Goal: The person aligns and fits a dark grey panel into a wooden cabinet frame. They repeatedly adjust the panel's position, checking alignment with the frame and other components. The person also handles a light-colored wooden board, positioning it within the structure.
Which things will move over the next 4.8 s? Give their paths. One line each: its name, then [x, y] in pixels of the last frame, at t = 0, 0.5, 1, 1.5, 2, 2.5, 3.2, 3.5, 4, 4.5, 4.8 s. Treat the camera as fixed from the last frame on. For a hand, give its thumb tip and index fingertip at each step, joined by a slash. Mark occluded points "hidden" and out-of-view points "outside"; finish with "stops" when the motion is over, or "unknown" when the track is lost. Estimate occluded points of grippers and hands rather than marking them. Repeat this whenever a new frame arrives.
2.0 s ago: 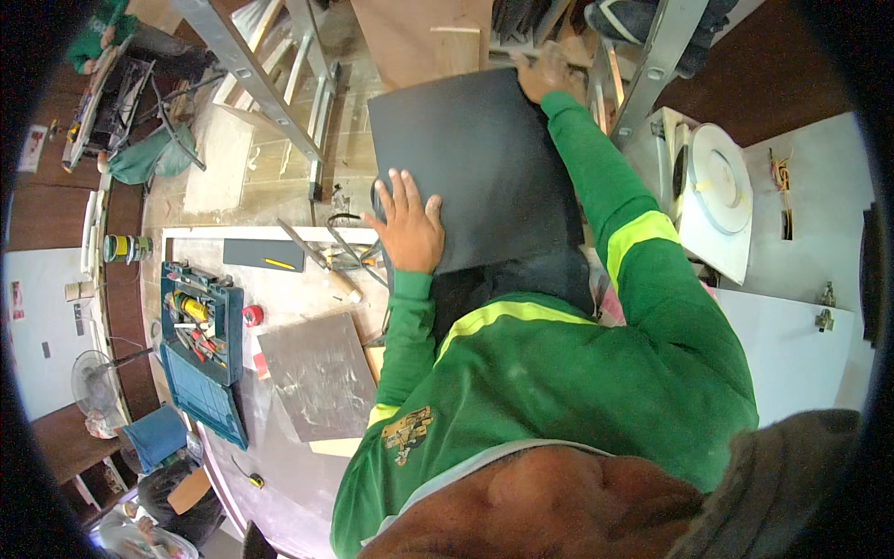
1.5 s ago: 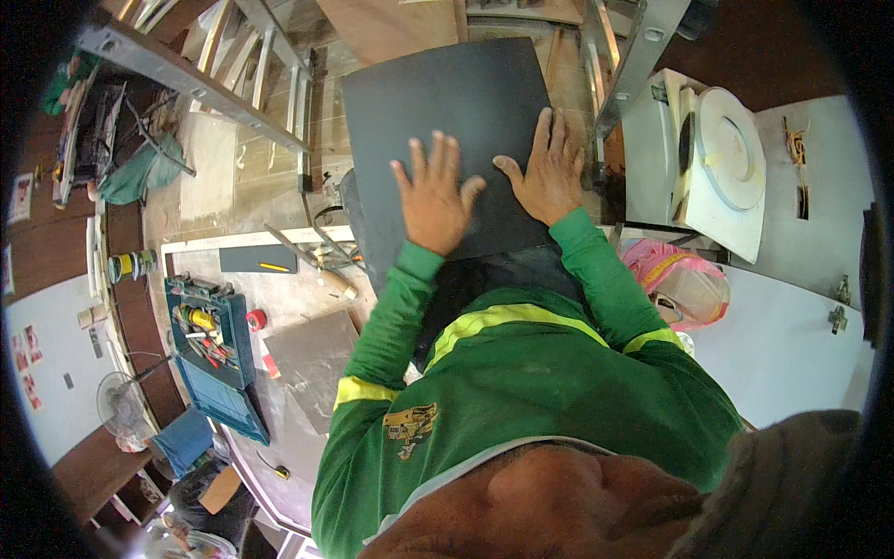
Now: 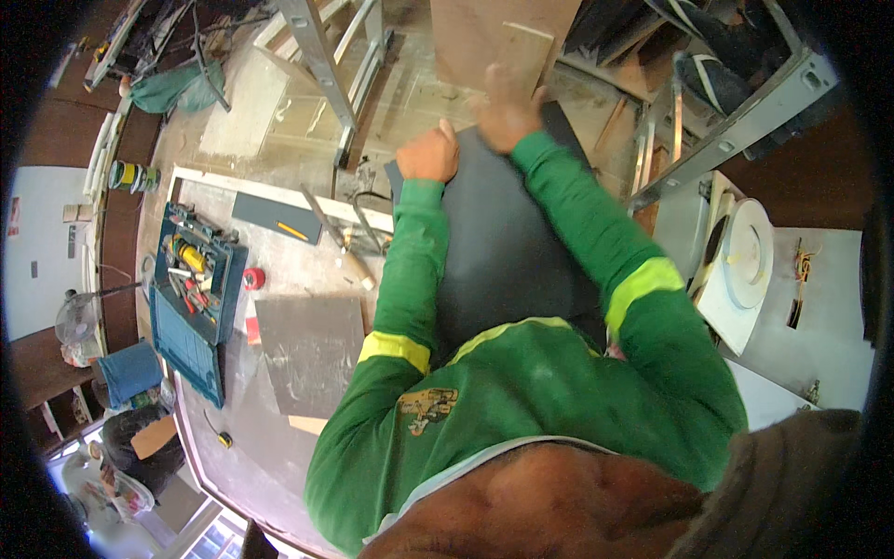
dark grey laminated panel: [500, 224] [482, 199] [479, 194] [477, 190] [483, 187] [496, 182] [506, 208] [519, 238] [508, 243] [514, 233] [507, 222]
left hand: [450, 127]/[438, 150] [375, 134]/[369, 155] [324, 224]/[352, 225] [383, 227]/[369, 213] [377, 228]/[344, 194] [468, 201]/[432, 165] [453, 109]/[432, 118] [430, 142]/[420, 161] [422, 149]/[412, 165] stops
right hand: [478, 108]/[489, 75] [471, 193]/[499, 142] [538, 149]/[567, 114] [518, 110]/[545, 80] [438, 278]/[453, 218] [522, 103]/[564, 72] [537, 173]/[557, 131] [459, 135]/[485, 94] [450, 113]/[471, 71] [570, 169]/[615, 143] [577, 169]/[616, 138]

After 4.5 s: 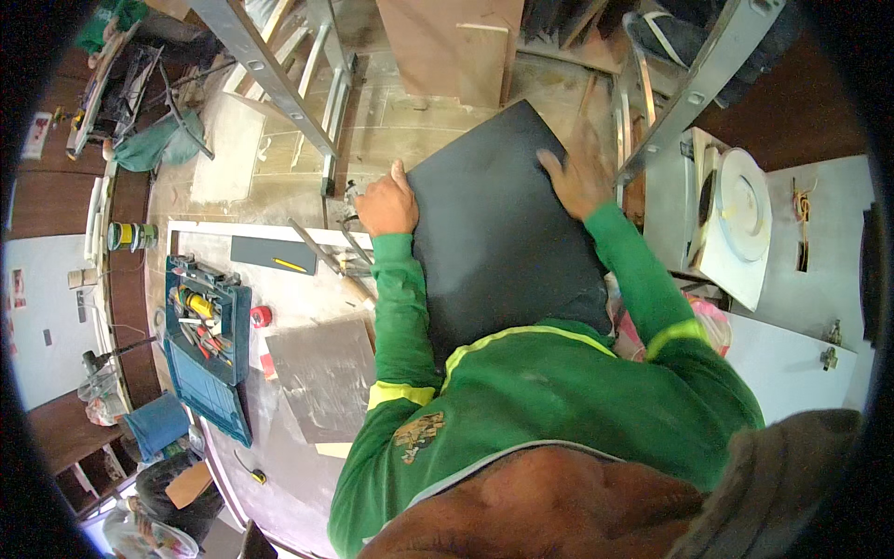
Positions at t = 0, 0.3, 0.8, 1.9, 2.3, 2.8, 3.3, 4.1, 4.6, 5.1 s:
dark grey laminated panel: [500, 231] [492, 221] [437, 219] [438, 188] [431, 191] [428, 217] [430, 214] [444, 198] stops
left hand: [400, 168]/[392, 187] [399, 162]/[393, 184] [342, 193]/[344, 199] [474, 229]/[421, 203] [466, 158]/[427, 135] [455, 244]/[419, 220] [437, 297]/[397, 283] [445, 288]/[407, 269] [440, 286]/[402, 268] [416, 287]/[376, 281]
right hand: [544, 156]/[586, 121] [552, 154]/[585, 115] [459, 219]/[445, 163] [515, 119]/[507, 105] [491, 140]/[510, 98] [451, 137]/[460, 90] [479, 65]/[490, 32] [453, 77]/[464, 68] [473, 73]/[481, 77] [454, 87]/[473, 92]

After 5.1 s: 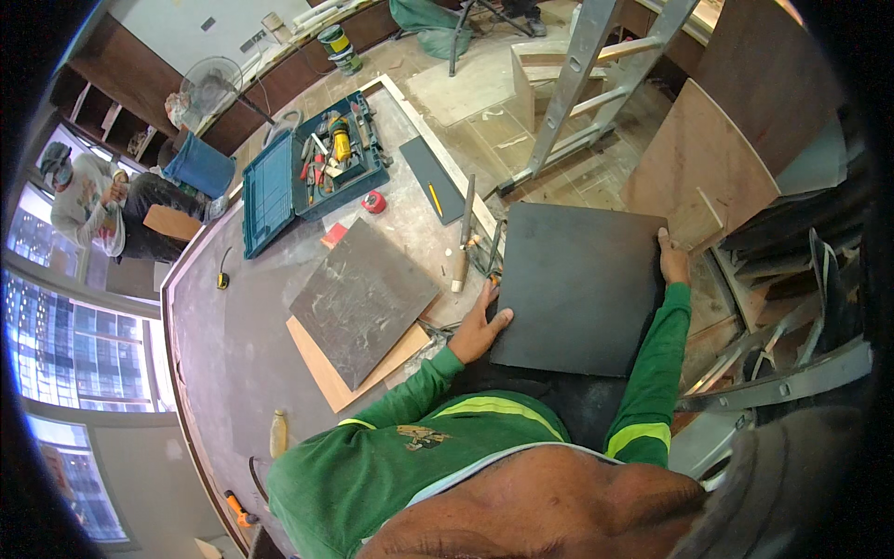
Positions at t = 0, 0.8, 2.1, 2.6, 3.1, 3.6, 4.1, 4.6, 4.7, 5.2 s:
dark grey laminated panel: [580, 288] [598, 318] [605, 319] [601, 317] [604, 320] [602, 325] [601, 320] stops
left hand: [509, 314]/[487, 279] [541, 263]/[530, 223] [593, 303]/[588, 259] [580, 271]/[573, 231] [590, 272]/[582, 233] [584, 265]/[572, 225] [550, 332]/[554, 288] [542, 322]/[543, 280] stops
right hand: [663, 228]/[667, 244] [694, 303]/[724, 307] [624, 223]/[636, 234] [611, 220]/[624, 230] [651, 238]/[669, 238] [671, 251]/[677, 253] [604, 325]/[639, 288] [648, 322]/[690, 300] [603, 358]/[651, 328] [659, 399]/[677, 394]

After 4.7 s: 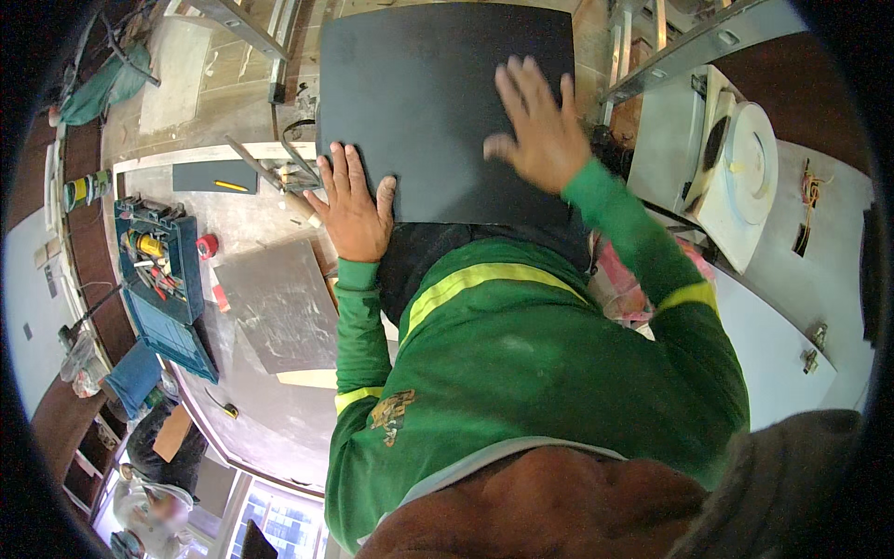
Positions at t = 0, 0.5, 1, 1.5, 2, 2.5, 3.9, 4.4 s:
dark grey laminated panel: [447, 112] [448, 105] [457, 106] [456, 108] [456, 107] [460, 110] [454, 118] [267, 244]
left hand: [393, 179]/[350, 149] [395, 177]/[354, 147] [406, 173]/[363, 143] [409, 174]/[363, 143] [405, 174]/[362, 144] [405, 173]/[362, 141] [382, 187]/[340, 168] [304, 331]/[299, 276]
right hand: [486, 145]/[505, 71] [587, 129]/[604, 106] [596, 170]/[594, 174] [591, 184]/[591, 187] [641, 165]/[634, 182] [611, 157]/[604, 172] [570, 85]/[582, 70] [371, 109]/[370, 99]

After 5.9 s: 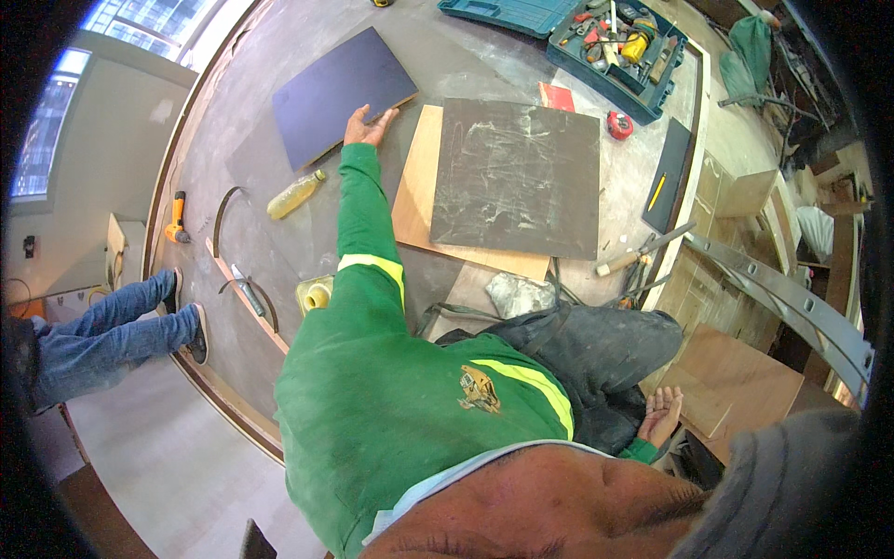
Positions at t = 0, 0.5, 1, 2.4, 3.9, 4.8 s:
dark laminate sheet with glue-streaked back: [517, 177] [517, 177] [517, 177] [547, 160] [659, 370] [661, 377]
light plywood board: [416, 203] [416, 203] [416, 203] [416, 203] [416, 203] [493, 186]
left hand: [366, 109]/[379, 110] [368, 101]/[346, 94] [383, 85]/[372, 68] [370, 76]/[375, 84] [620, 300]/[620, 291] [393, 137]/[389, 164]
right hand: [681, 399]/[677, 387] [674, 400]/[670, 390] [666, 413]/[662, 407] [684, 236]/[671, 219] [671, 454]/[657, 439] [564, 247]/[567, 240]

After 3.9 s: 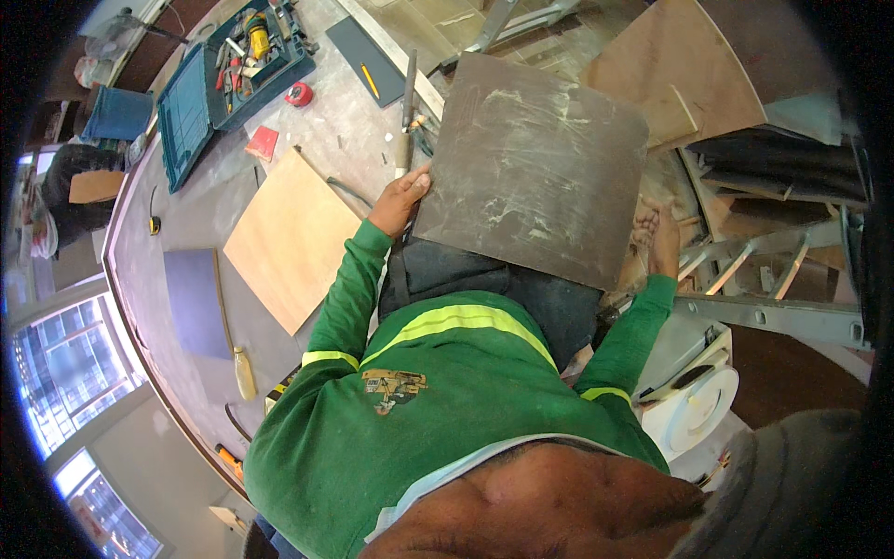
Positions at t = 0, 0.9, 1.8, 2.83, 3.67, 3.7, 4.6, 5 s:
dark laminate sheet with glue-streaked back: [534, 168] [537, 170] [537, 170] [802, 159] [664, 22] [649, 32] [575, 183] [574, 232]
light plywood board: [293, 238] [287, 236] [228, 250] [522, 182] [528, 218] stops
left hand: [425, 177]/[434, 166] [244, 275]/[264, 287] [168, 312]/[177, 300] [396, 139]/[421, 145] [317, 15]/[454, 18] [317, 9]/[452, 11] [455, 138]/[458, 110] [479, 179]/[472, 149]
right hand: [669, 199]/[645, 202] [320, 222]/[336, 206] [302, 216]/[327, 182] unknown

